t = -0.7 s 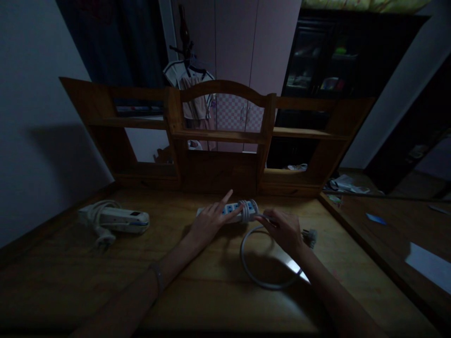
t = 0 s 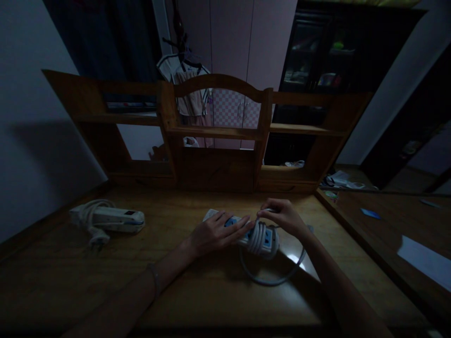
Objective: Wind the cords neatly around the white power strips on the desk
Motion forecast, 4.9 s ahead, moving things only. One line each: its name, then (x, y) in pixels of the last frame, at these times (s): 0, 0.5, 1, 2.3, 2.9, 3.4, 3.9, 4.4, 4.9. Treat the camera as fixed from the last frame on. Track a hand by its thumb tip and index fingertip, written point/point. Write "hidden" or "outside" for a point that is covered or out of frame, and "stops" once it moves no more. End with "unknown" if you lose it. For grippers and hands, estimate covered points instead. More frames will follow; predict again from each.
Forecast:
white power strip with blue sockets and gray cord: (244, 234) (245, 230) (201, 188) (229, 221) (229, 218) (235, 221) (233, 221) (234, 222) (227, 214)
left hand: (233, 234)/(252, 229) (227, 226)/(247, 221) (211, 199)/(199, 183) (232, 240)/(239, 220) (234, 234)/(237, 213) (240, 239)/(242, 212) (238, 240)/(240, 211) (241, 236)/(234, 202) (234, 221)/(232, 208)
right hand: (258, 214)/(261, 215) (259, 209)/(257, 210) (246, 236)/(240, 211) (254, 212)/(253, 194) (250, 211)/(253, 192) (253, 211)/(253, 199) (251, 211)/(252, 199) (251, 211)/(255, 202) (245, 215)/(244, 217)

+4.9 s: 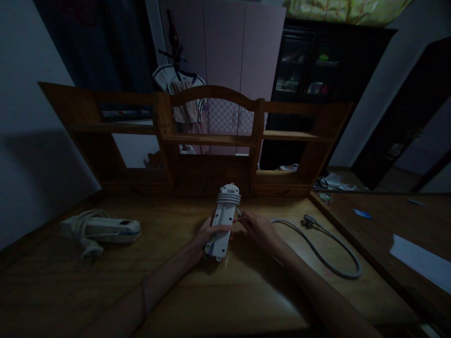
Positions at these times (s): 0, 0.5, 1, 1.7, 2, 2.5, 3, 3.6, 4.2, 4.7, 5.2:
white power strip with blue sockets and gray cord: (223, 221) (226, 222) (204, 206) (225, 211) (232, 222) (245, 248) (239, 231) (210, 210) (228, 224) stops
left hand: (230, 227)/(228, 214) (233, 226)/(222, 206) (212, 208)/(199, 196) (213, 226)/(225, 206) (221, 232)/(238, 220) (236, 247)/(250, 236) (236, 244)/(238, 214) (219, 210)/(214, 208) (236, 228)/(232, 214) (237, 229)/(225, 203) (237, 228)/(223, 197)
right hand: (241, 221)/(240, 223) (245, 216)/(246, 220) (247, 216)/(248, 218) (243, 228)/(245, 229) (246, 225)/(245, 221) (251, 237)/(256, 231) (252, 218)/(256, 229) (246, 219)/(248, 220) stops

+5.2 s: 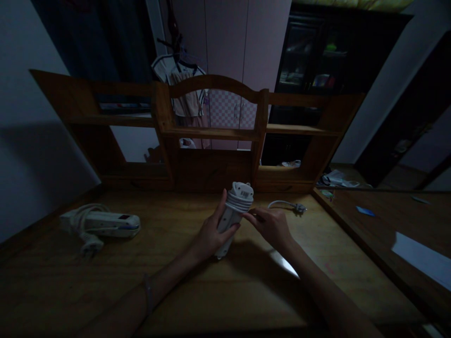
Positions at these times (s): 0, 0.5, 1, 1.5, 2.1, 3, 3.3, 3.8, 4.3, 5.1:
white power strip with blue sockets and gray cord: (231, 218) (232, 219) (230, 217) (224, 215) (231, 221) (221, 208) (209, 199) (229, 221) (252, 257) (246, 242)
left hand: (239, 224)/(224, 192) (240, 227)/(222, 192) (237, 223)/(223, 191) (232, 214)/(215, 191) (238, 224)/(236, 205) (227, 211)/(223, 195) (214, 204)/(203, 184) (223, 225)/(241, 213) (239, 254)/(255, 251) (230, 239)/(243, 231)
right hand: (245, 216)/(249, 218) (245, 216)/(250, 221) (243, 213)/(250, 221) (251, 211)/(252, 211) (250, 217)/(263, 223) (251, 212)/(252, 211) (248, 215)/(246, 212) (246, 224)/(252, 222) (254, 217)/(265, 225) (253, 211)/(265, 225)

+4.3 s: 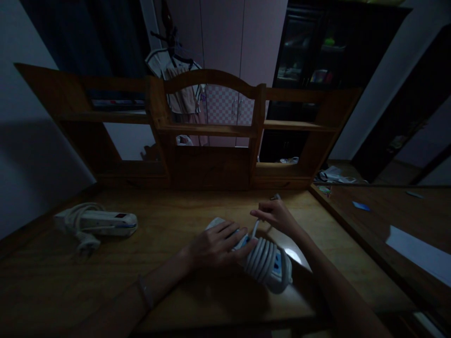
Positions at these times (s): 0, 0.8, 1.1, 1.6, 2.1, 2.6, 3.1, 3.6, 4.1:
white power strip with blue sockets and gray cord: (250, 253) (244, 238) (208, 194) (200, 196) (227, 206) (236, 226) (257, 266) (255, 261) (241, 224)
left hand: (237, 250)/(253, 246) (229, 235)/(241, 227) (213, 205)/(200, 187) (207, 197)/(198, 191) (224, 219)/(224, 196) (226, 227)/(244, 215) (243, 260)/(250, 254) (240, 257)/(251, 254) (233, 235)/(236, 213)
right hand: (252, 213)/(263, 221) (251, 207)/(263, 221) (256, 201)/(254, 216) (244, 222)/(236, 214) (245, 229)/(232, 220) (252, 223)/(256, 220) (263, 246)/(266, 240) (263, 245)/(264, 243) (252, 217)/(257, 225)

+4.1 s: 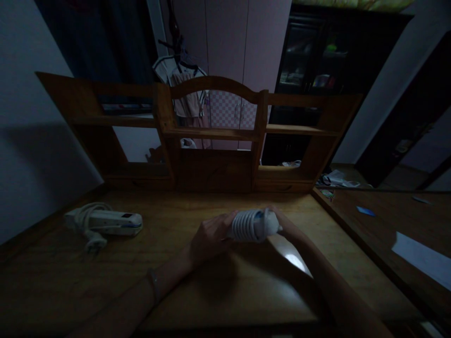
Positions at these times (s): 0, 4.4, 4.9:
white power strip with blue sockets and gray cord: (243, 226) (309, 214) (309, 214)
left hand: (235, 236)/(238, 215) (125, 209)/(129, 194) (98, 242)/(124, 214)

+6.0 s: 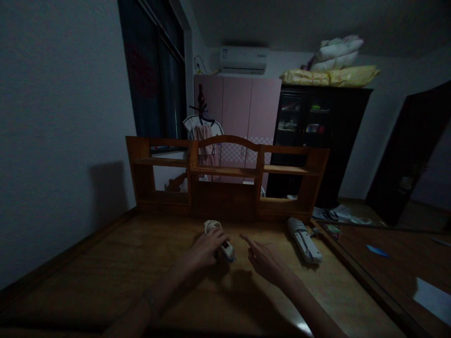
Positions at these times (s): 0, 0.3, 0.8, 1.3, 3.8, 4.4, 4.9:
white power strip with dark switch and cream cord: (220, 240) (238, 237) (236, 234) (234, 232) (235, 223) (236, 227) (239, 226)
left hand: (215, 256)/(229, 241) (238, 258)/(249, 234) (215, 225)/(219, 225) (219, 232)/(224, 230) (208, 221)/(209, 227) (202, 215)/(209, 208) (210, 221)/(218, 217)
right hand: (252, 251)/(243, 234) (252, 233)/(251, 231) (246, 240)/(244, 236) (242, 245)/(240, 239) (251, 237)/(246, 223) (250, 241)/(244, 226) (250, 237)/(246, 224)

